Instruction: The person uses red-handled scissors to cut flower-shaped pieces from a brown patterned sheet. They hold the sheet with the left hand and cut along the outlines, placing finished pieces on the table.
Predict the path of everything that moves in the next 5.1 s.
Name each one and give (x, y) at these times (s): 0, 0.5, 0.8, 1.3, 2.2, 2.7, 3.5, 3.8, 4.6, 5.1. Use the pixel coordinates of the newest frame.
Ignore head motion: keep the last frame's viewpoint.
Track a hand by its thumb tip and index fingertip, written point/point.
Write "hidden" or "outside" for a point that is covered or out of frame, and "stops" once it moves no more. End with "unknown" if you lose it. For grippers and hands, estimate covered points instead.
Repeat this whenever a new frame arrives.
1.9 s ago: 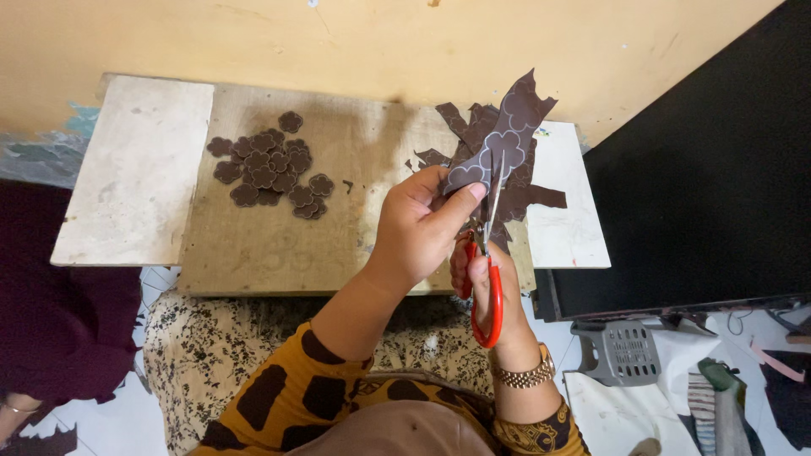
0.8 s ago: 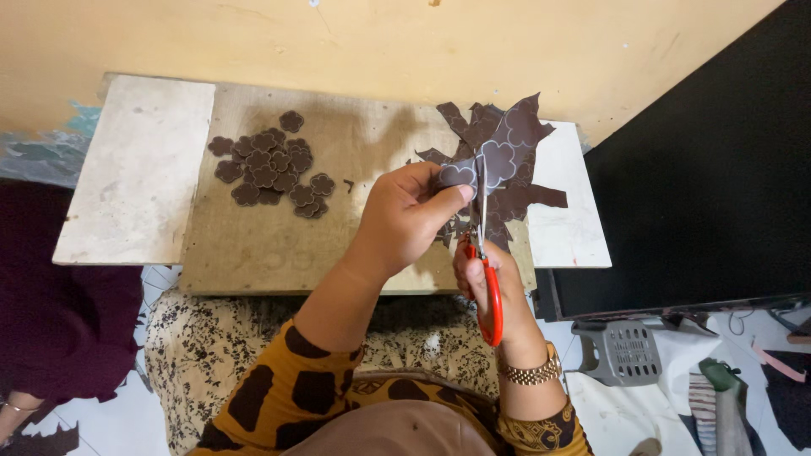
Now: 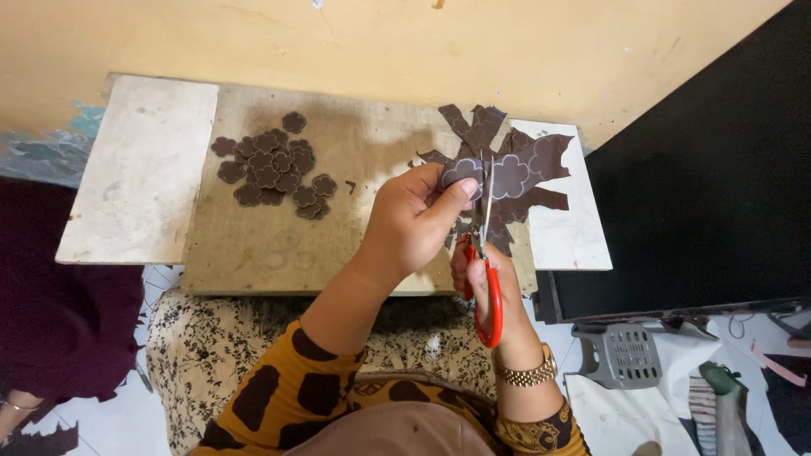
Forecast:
brown flower-patterned sheet: (509, 172) (504, 186) (501, 191) (502, 201) (510, 195) (512, 192) (519, 180) (515, 166) (515, 176) (505, 181)
left hand: (469, 186)/(470, 194) (461, 193)/(460, 202) (457, 194)/(454, 202) (459, 199)/(453, 210) (472, 206)/(463, 211) (473, 211)/(468, 211) (478, 211)/(471, 215) (482, 211)/(477, 212) (470, 199)/(465, 202) (457, 195)/(453, 197)
right hand: (479, 262)/(462, 273) (474, 270)/(467, 284) (473, 271)/(465, 287) (479, 273)/(462, 288) (487, 279)/(457, 289) (487, 278)/(457, 287) (497, 270)/(466, 285) (496, 261)/(464, 273) (486, 264)/(471, 278) (477, 267)/(468, 282)

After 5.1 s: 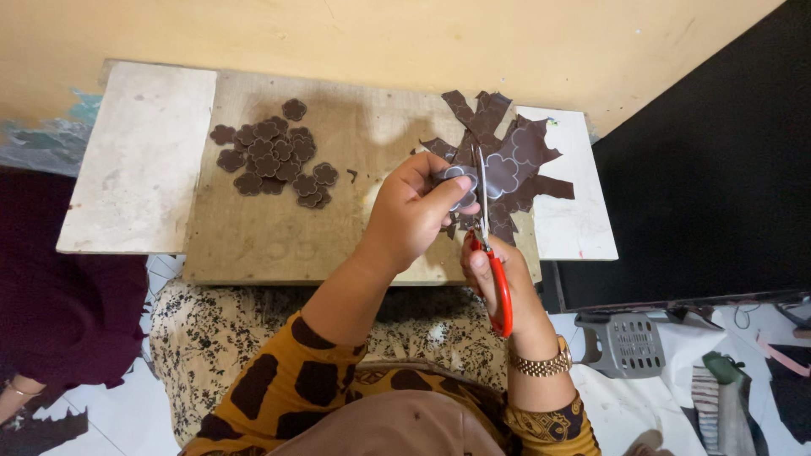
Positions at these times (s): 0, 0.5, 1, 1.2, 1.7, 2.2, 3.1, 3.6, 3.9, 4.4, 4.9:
brown flower-patterned sheet: (509, 167) (505, 176) (505, 177) (504, 175) (511, 182) (497, 189) (505, 217) (497, 209) stops
brown flower cutout: (459, 185) (454, 181) (450, 179) (450, 176) (451, 178) (442, 180) (464, 172) (458, 171) (458, 169) (459, 169) (464, 189)
left hand: (460, 183)/(456, 185) (461, 187)/(455, 187) (460, 185)/(454, 182) (459, 183)/(455, 172) (462, 187)/(455, 173) (452, 189)/(450, 169) (466, 184)/(464, 188) (459, 183)/(456, 185) (457, 177)/(451, 186) (461, 179)/(460, 170) (469, 193)/(461, 193)
right hand: (479, 255)/(471, 271) (480, 258)/(468, 275) (475, 258)/(468, 275) (471, 253)/(463, 270) (478, 254)/(461, 269) (466, 259)/(462, 276) (480, 254)/(461, 265) (475, 259)/(466, 275) (471, 261)/(461, 276) (480, 260)/(456, 272) (483, 265)/(454, 270)

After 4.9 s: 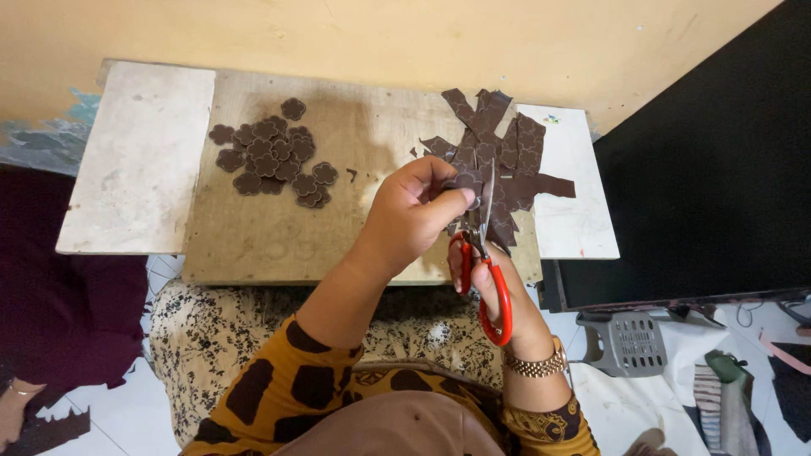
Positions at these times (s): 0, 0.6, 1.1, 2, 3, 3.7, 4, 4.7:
red-handled scissors: (480, 252) (490, 252) (489, 251) (478, 238) (468, 245) (466, 246) stops
brown flower cutout: (464, 189) (474, 201) (467, 199) (452, 175) (449, 171) (439, 170) (431, 178) (439, 186)
left hand: (469, 193)/(461, 193) (480, 200)/(472, 205) (470, 194)/(469, 195) (453, 178)/(454, 182) (451, 179)/(450, 183) (443, 177)/(439, 189) (436, 184)/(433, 195) (444, 197)/(436, 208)
right hand: (483, 266)/(453, 270) (494, 262)/(458, 255) (485, 261)/(472, 276) (475, 251)/(453, 256) (467, 258)/(441, 259) (465, 255)/(449, 266) (459, 262)/(457, 276) (459, 272)/(442, 269)

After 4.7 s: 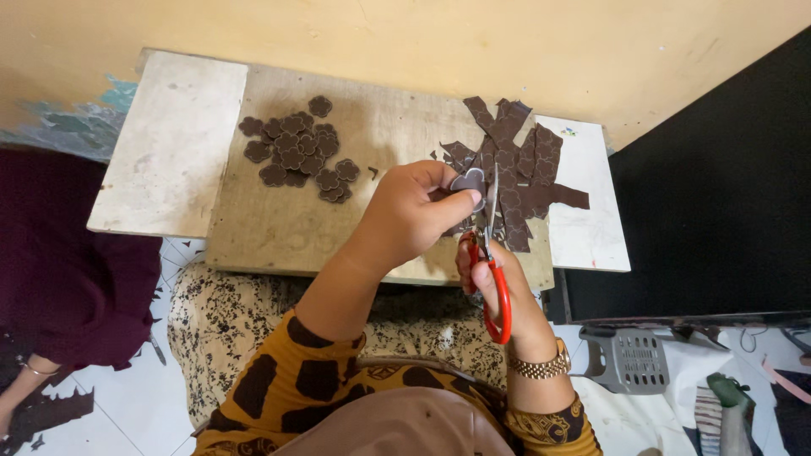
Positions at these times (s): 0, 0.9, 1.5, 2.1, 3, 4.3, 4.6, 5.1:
red-handled scissors: (485, 251) (486, 252) (489, 251) (496, 249) (487, 250) (489, 237) (490, 239) (502, 213)
brown flower-patterned sheet: hidden hidden hidden hidden hidden (440, 226) (454, 224) (470, 194)
brown flower cutout: (468, 186) (470, 193) (476, 196) (484, 201) (458, 190) (340, 167) stops
left hand: (472, 197)/(463, 207) (476, 194)/(468, 192) (483, 199)/(475, 192) (487, 198)/(482, 198) (465, 186)/(465, 187) (359, 183)/(323, 151) (436, 237)/(426, 215) (439, 190)/(441, 187)
right hand: (483, 270)/(462, 268) (489, 267)/(467, 279) (494, 263)/(462, 273) (498, 255)/(473, 267) (479, 256)/(471, 277) (469, 239)/(468, 260) (470, 239)/(468, 257) (495, 204)/(472, 213)

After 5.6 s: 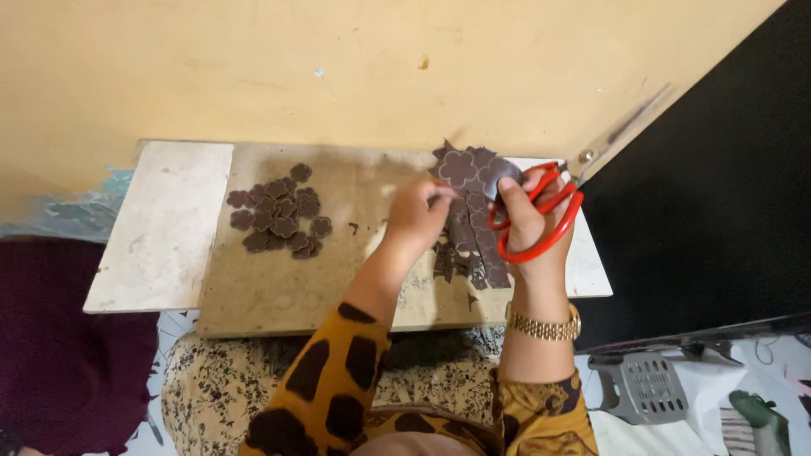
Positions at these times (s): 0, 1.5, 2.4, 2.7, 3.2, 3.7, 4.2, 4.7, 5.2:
red-handled scissors: (547, 196) (473, 265) (463, 266) (464, 269) (464, 272) (465, 273) (470, 275) (472, 275) (481, 275)
brown flower-patterned sheet: (471, 170) (417, 193) (409, 196) (408, 196) (404, 190) (405, 181) (415, 191) (420, 200) (429, 207)
left hand: (447, 200)/(452, 191) (446, 213)/(449, 218) (442, 211)/(447, 211) (440, 212)/(442, 220) (434, 212)/(437, 213) (434, 207)/(435, 200) (444, 215)/(446, 208) (449, 222)/(454, 218) (462, 221)/(461, 220)
right hand: (507, 182)/(528, 189) (460, 286)/(448, 279) (465, 277)/(440, 277) (464, 281)/(448, 287) (462, 284)/(457, 298) (457, 284)/(455, 300) (471, 286)/(455, 295) (476, 286)/(450, 295) (489, 285)/(455, 293)

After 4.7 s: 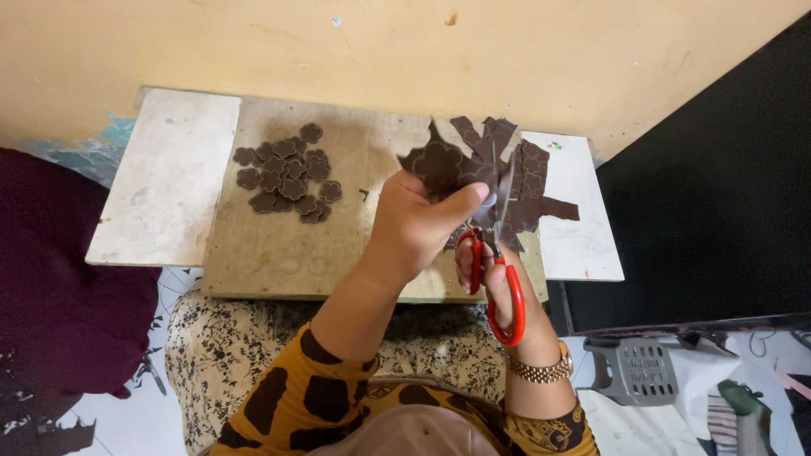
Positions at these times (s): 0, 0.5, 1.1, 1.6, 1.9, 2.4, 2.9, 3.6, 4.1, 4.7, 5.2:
brown flower-patterned sheet: (449, 167) (457, 176) (481, 198) (479, 199) (482, 199) (475, 200) (476, 194) (451, 178) (443, 175) (442, 166) (469, 156)
left hand: (477, 194)/(481, 190) (490, 193)/(488, 192) (485, 199)/(474, 205) (490, 202)/(482, 213) (488, 195)/(486, 210) (479, 195)/(475, 203) (468, 185)/(472, 204) (478, 192)/(480, 195) (466, 189)/(469, 198) (464, 186)/(466, 185) (474, 192)/(475, 189)
right hand: (500, 263)/(467, 270) (514, 263)/(472, 269) (508, 266)/(475, 271) (507, 263)/(472, 270) (498, 255)/(473, 269) (500, 261)/(485, 278) (481, 259)/(476, 269) (503, 257)/(471, 267) (491, 255)/(476, 273) (489, 249)/(480, 277) (494, 261)/(466, 279)

